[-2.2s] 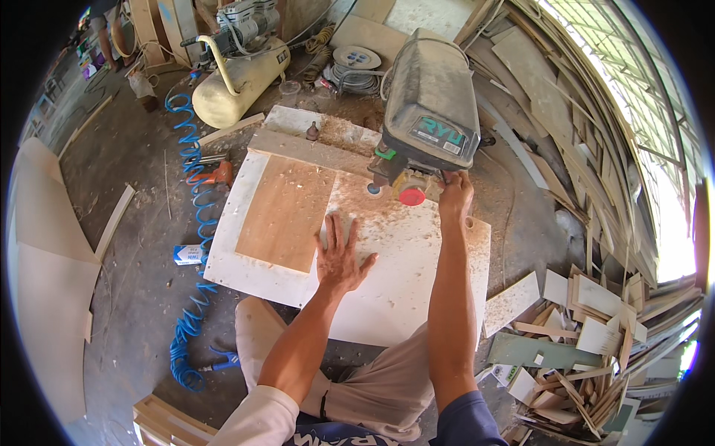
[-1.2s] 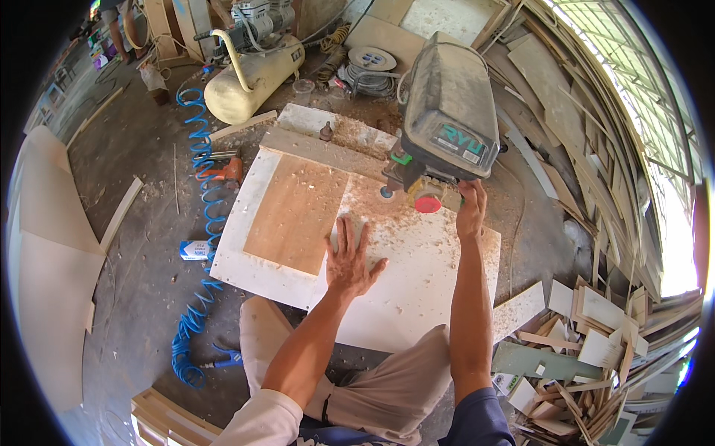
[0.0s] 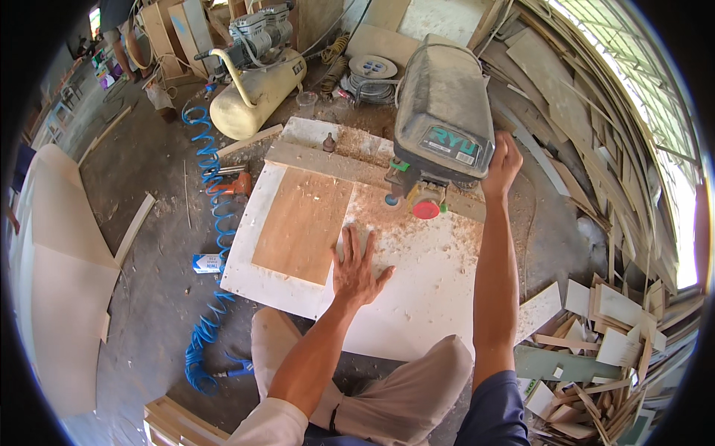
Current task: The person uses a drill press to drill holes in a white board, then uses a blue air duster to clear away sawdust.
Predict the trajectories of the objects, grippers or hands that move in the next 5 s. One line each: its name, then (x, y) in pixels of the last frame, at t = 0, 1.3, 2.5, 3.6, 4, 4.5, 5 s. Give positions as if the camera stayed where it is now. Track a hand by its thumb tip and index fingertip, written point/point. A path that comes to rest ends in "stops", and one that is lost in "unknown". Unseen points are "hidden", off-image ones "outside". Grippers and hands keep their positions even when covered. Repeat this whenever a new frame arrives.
blue air duster gun: (240, 368) (240, 368) (240, 368) (244, 315) (277, 220) (326, 213) (287, 250)
drill press feed handle with green knobs: (445, 198) (467, 199) stops
left hand: (392, 268)/(370, 232) (342, 303)/(318, 286) (244, 359)/(233, 346) (244, 315)/(231, 312) (280, 227)/(263, 228) (324, 220)/(304, 219) (282, 255)/(261, 252)
right hand: (499, 137)/(489, 136) (434, 190)/(439, 179) (462, 237)/(462, 225) (514, 312)/(503, 300) (456, 312)/(449, 312) stops

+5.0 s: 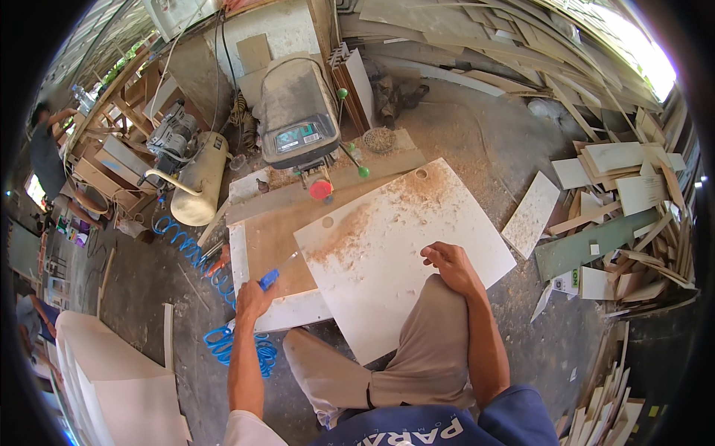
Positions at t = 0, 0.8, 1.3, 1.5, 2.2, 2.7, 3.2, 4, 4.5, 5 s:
white board: (399, 254) (399, 254) (399, 254) (399, 254) (399, 254) (399, 254) (399, 254) (391, 252) (401, 260) (394, 305)
blue air duster gun: (268, 280) (358, 232) (389, 198) (390, 202) (313, 281) (251, 308) (280, 301) (263, 394) hidden hidden
left hand: (274, 287)/(260, 295) (363, 241)/(346, 247) (394, 208)/(381, 213) (392, 213)/(379, 217) (316, 295)/(298, 300) (258, 319)/(246, 323) (288, 304)/(273, 310) (268, 396)/(258, 382) (310, 331)/(306, 330) (309, 353)/(318, 347)
right hand: (424, 249)/(423, 256) (426, 243)/(421, 253) (426, 244)/(421, 254) (426, 244)/(420, 254) (497, 257)/(487, 261) (441, 249)/(435, 255) (424, 256)/(425, 253) (493, 230)/(496, 234) (499, 222)/(505, 240) (497, 244)/(507, 260)

